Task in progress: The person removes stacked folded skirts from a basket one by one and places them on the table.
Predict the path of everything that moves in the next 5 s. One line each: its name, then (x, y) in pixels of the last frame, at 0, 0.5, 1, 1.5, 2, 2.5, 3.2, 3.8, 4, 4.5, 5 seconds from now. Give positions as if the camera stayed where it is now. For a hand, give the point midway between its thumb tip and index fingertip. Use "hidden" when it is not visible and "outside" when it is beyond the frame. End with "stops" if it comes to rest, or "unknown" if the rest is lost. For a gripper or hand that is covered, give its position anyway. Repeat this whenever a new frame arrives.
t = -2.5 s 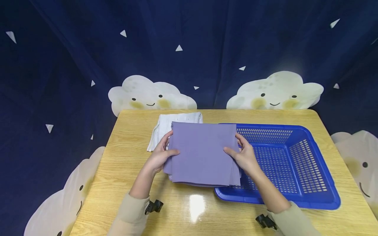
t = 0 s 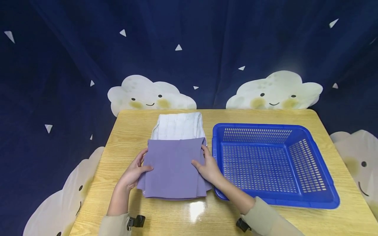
folded purple skirt: (175, 168) (173, 171) (172, 174) (171, 177) (171, 179) stops
left hand: (153, 158) (152, 161) (152, 164) (153, 166) (153, 168) stops
right hand: (199, 153) (196, 158) (196, 160) (196, 163) (196, 166) (197, 168) stops

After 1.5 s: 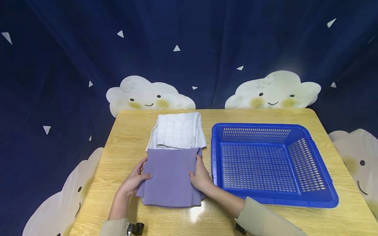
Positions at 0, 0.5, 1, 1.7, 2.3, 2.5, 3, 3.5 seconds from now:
right hand: (195, 163) (196, 167) (197, 168) stops

